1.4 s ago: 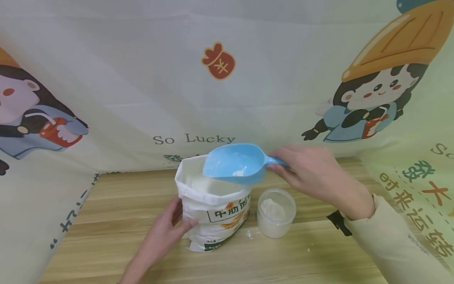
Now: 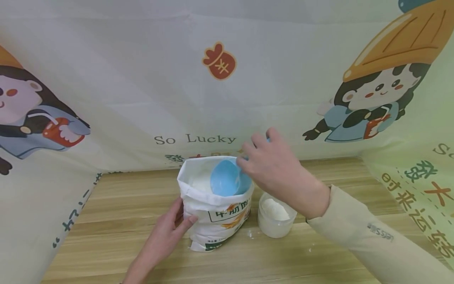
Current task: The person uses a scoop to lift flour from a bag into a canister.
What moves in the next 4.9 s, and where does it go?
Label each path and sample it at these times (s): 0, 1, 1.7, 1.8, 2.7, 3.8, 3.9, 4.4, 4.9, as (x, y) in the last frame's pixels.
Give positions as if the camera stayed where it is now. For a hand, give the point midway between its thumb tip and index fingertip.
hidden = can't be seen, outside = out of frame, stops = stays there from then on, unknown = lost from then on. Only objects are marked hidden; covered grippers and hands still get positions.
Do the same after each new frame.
blue plastic scoop: (230, 177) (224, 184) (223, 183) (223, 184) (225, 178) (225, 177) (225, 177) (229, 174) (240, 167)
right hand: (243, 160) (230, 175) (232, 178) (232, 178) (239, 174) (238, 174) (238, 174) (246, 172) (258, 168)

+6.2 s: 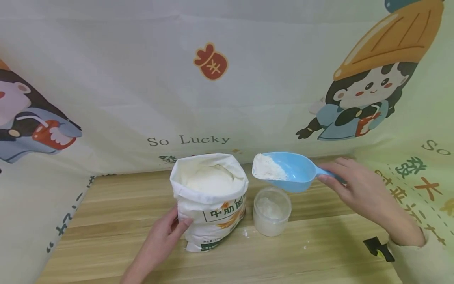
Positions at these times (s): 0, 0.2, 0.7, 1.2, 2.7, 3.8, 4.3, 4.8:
blue plastic scoop: (289, 170) (297, 177) (304, 189) (303, 194) (298, 194) (293, 195) stops
right hand: (303, 171) (310, 177) (318, 185) (316, 187) (303, 184) (300, 182) stops

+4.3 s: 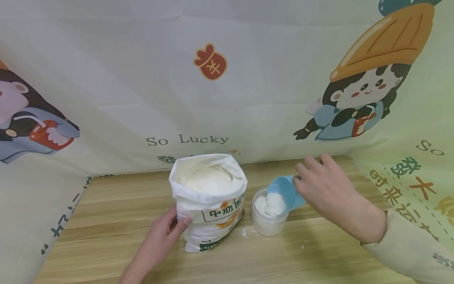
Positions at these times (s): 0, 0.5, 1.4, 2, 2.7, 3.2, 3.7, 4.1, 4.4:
blue plastic scoop: (288, 192) (288, 193) (288, 176) (252, 165) (230, 174) (225, 182) (220, 183) stops
left hand: (189, 207) (190, 207) (191, 203) (194, 194) stops
right hand: (295, 180) (297, 181) (303, 176) (270, 163) (243, 165) (238, 169) (232, 173) (231, 176) (229, 177)

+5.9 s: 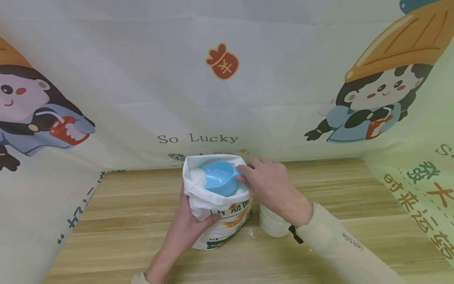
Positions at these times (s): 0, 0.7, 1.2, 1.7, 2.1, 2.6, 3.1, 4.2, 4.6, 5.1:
blue plastic scoop: (221, 177) (223, 176) (227, 172) (237, 167) (246, 166) (266, 164) (289, 165) (315, 192) (314, 196) (311, 195)
right hand: (231, 172) (238, 173) (246, 171) (255, 168) (264, 167) (283, 168) (305, 168) (328, 191) (326, 191) (320, 189)

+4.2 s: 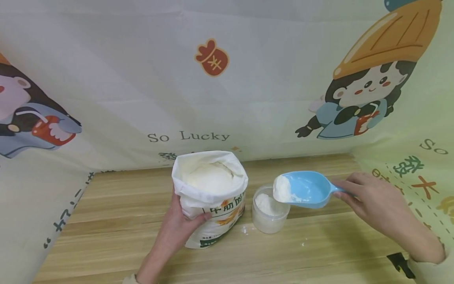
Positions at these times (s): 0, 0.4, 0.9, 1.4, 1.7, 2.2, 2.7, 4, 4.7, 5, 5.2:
blue plastic scoop: (306, 189) (305, 192) (302, 192) (297, 191) (295, 191) (291, 190) (289, 190) (274, 170) (247, 168) (234, 169) (228, 171)
right hand: (318, 186) (317, 187) (311, 185) (305, 179) (301, 178) (300, 177) (299, 177) (292, 168) (265, 166) (254, 165) (248, 166)

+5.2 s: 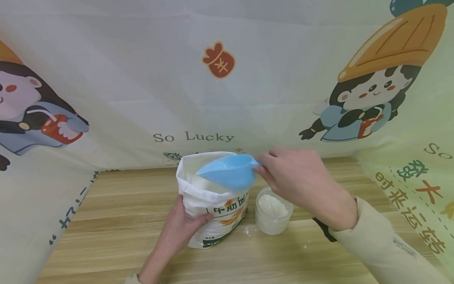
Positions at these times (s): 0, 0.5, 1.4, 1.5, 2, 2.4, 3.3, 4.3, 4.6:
blue plastic scoop: (232, 172) (230, 179) (229, 185) (229, 185) (225, 185) (222, 185) (219, 181) (228, 180) (226, 182)
right hand: (252, 167) (249, 174) (254, 179) (253, 180) (244, 182) (241, 181) (234, 176) (245, 173) (242, 176)

